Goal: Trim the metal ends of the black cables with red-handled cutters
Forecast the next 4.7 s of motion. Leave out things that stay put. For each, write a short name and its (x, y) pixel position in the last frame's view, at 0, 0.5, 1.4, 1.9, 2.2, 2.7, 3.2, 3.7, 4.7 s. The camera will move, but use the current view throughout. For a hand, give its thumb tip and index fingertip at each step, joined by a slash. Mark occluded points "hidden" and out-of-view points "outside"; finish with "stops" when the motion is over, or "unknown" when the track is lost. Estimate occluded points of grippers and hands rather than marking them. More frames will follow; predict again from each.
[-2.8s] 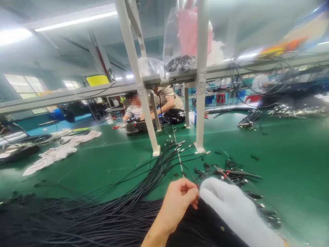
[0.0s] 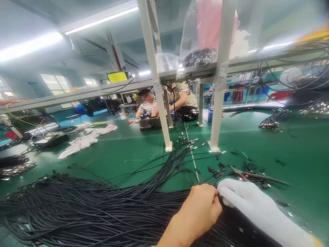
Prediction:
left hand: (215, 200)/(221, 209) (223, 201)/(223, 205) (222, 204)/(221, 207) (217, 205)/(221, 207) (220, 198)/(221, 201) (225, 193)/(220, 196) (219, 195)/(218, 198) (223, 185)/(219, 193) (223, 188)/(218, 193)
right hand: (220, 188)/(232, 202) (221, 186)/(227, 201) (219, 188)/(227, 203) (220, 188)/(227, 202) (219, 184)/(223, 198) (219, 182)/(221, 196) (219, 183)/(216, 194) (219, 183)/(211, 186) (218, 185)/(208, 183)

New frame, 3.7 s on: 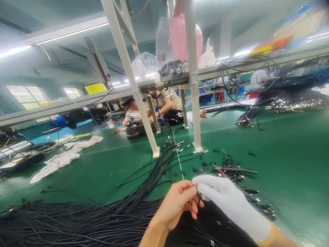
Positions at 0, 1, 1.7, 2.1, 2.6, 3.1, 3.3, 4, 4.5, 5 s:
left hand: (200, 187)/(199, 194) (200, 190)/(197, 195) (199, 189)/(199, 194) (198, 190)/(198, 194) (198, 189)/(197, 194) (198, 187)/(196, 194) (198, 187)/(196, 194) (195, 186)/(200, 186) (193, 188)/(201, 187) (191, 189)/(198, 189)
right hand: (198, 185)/(192, 189) (196, 187)/(190, 186) (200, 188)/(193, 183) (201, 188)/(193, 183) (200, 189)/(192, 183) (199, 191)/(192, 182) (199, 192)/(192, 182) (194, 194)/(198, 208) (193, 193)/(200, 211) (193, 195)/(200, 210)

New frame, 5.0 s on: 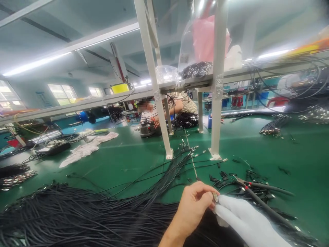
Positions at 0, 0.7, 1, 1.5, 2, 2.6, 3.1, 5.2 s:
black cable with metal end: (215, 198) (212, 200) (214, 199) (215, 200) (219, 196) (214, 193) (215, 190) (209, 176)
left hand: (213, 196)/(221, 198) (212, 200)/(215, 196) (212, 197)/(215, 198) (219, 200)/(213, 197) (215, 200)/(221, 206) (213, 183)/(208, 191) (210, 186)/(209, 192) (200, 180)/(208, 179)
right hand: (214, 203)/(221, 221) (215, 208)/(213, 212) (216, 205)/(214, 210) (225, 201)/(216, 197) (217, 199)/(230, 213) (218, 196)/(225, 218) (223, 200)/(226, 211) (234, 180)/(235, 197)

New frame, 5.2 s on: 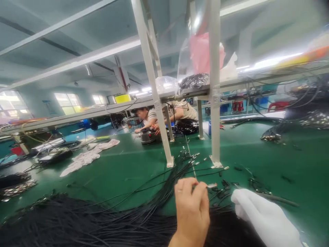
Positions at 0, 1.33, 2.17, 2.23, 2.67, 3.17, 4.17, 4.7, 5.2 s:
right hand: (236, 191)/(238, 209) outside outside outside outside outside outside outside outside

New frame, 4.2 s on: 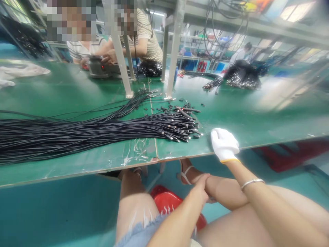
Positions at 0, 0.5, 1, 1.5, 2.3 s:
left hand: (210, 174)/(209, 179) (209, 181)/(208, 184) (201, 179)/(204, 185) (195, 178)/(202, 183) (213, 178)/(210, 181)

